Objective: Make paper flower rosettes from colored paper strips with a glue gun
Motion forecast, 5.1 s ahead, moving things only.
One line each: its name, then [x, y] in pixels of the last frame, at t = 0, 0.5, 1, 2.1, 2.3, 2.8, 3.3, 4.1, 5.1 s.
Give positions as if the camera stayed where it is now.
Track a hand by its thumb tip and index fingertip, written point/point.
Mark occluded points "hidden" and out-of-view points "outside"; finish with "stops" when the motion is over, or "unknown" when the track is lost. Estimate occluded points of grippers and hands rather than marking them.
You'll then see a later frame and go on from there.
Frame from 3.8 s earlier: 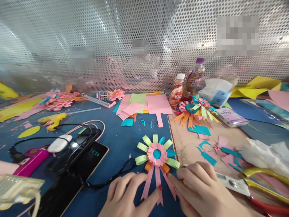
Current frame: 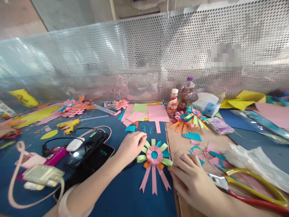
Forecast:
left hand: [144, 138]/[148, 136] [143, 137]/[144, 137] [143, 137]/[145, 138] [143, 138]/[145, 139] [144, 138]/[146, 139] [147, 141]/[150, 141] [152, 152]/[156, 153] [151, 148]/[154, 150] [148, 143]/[150, 145]
right hand: [174, 172]/[172, 178] [174, 172]/[169, 174] [168, 182]/[161, 173] [171, 178]/[165, 173] [172, 174]/[168, 172] [172, 176]/[167, 174] [170, 183]/[164, 183] [169, 183]/[165, 187] [158, 193]/[154, 187]

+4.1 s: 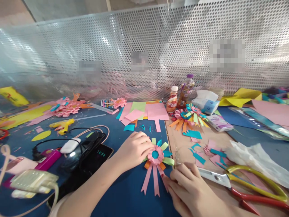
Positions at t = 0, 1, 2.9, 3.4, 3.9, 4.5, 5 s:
left hand: [152, 148]/[154, 150] [149, 143]/[151, 144] [130, 129]/[134, 127] [128, 129]/[134, 125] [129, 128]/[134, 125] [128, 128]/[132, 125] [126, 126]/[129, 123]
right hand: [172, 184]/[168, 188] [161, 195]/[156, 189] unknown

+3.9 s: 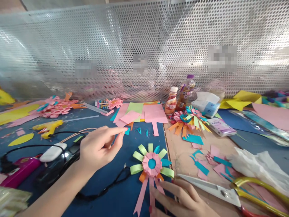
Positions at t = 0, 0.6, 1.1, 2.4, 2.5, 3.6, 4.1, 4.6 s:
left hand: [121, 134]/[127, 131] [121, 134]/[125, 131] [118, 131]/[122, 128] [118, 131]/[122, 129] [119, 131]/[122, 129] [119, 132]/[124, 130] [119, 133]/[123, 131] [140, 172]/[140, 157]

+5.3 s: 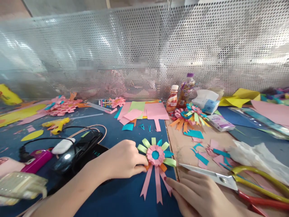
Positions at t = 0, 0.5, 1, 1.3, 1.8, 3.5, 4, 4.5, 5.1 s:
pink paper rosette with teal center: [155, 155] [155, 155] [155, 155] [155, 155] [155, 155] [175, 141] [171, 141] [162, 140] [162, 140]
yellow hot glue gun: [57, 125] [57, 125] [57, 125] [57, 125] [57, 125] hidden hidden hidden [152, 78]
left hand: [147, 167]/[145, 168] [148, 166]/[145, 169] [148, 166]/[146, 169] [142, 158]/[141, 162] [150, 162]/[151, 158] unknown
right hand: [177, 190]/[166, 182] [174, 184]/[163, 173] [175, 181]/[163, 173] [175, 182]/[163, 174] [176, 183]/[164, 178] [184, 140]/[183, 134] [181, 140]/[181, 133] [184, 142]/[180, 126] [167, 96]/[153, 104]

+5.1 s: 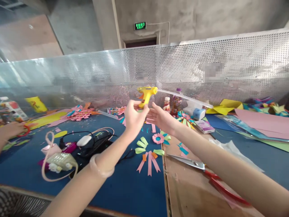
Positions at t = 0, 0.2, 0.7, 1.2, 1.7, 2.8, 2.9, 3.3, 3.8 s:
yellow hot glue gun: [147, 93] [156, 100] [166, 109] [159, 114] [152, 119] [153, 121] stops
light green paper loop: [144, 140] [144, 140] [144, 140] [145, 139] [134, 119] stops
left hand: [146, 105]/[141, 104] [156, 115]/[153, 113] [144, 138]/[147, 137] [141, 137]/[146, 137] [132, 121]/[132, 119] [135, 123]/[135, 121] stops
right hand: [152, 105]/[146, 110] [148, 104]/[148, 108] [158, 115]/[160, 113] [154, 123]/[155, 120] [148, 123]/[150, 131] [149, 125]/[154, 132] [149, 125]/[154, 132] [149, 126]/[154, 133] [149, 126]/[154, 134]

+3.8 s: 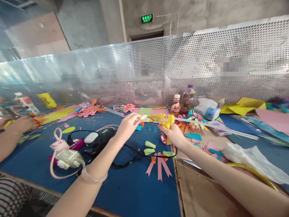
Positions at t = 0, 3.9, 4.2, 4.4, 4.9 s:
yellow hot glue gun: [165, 121] [95, 121] stops
light green paper loop: [143, 118] [138, 117] [143, 120] [149, 124] [154, 127]
left hand: [143, 120]/[143, 119] [138, 118]/[135, 116] [142, 121]/[141, 119] [147, 126]/[146, 125] [150, 130]/[151, 129]

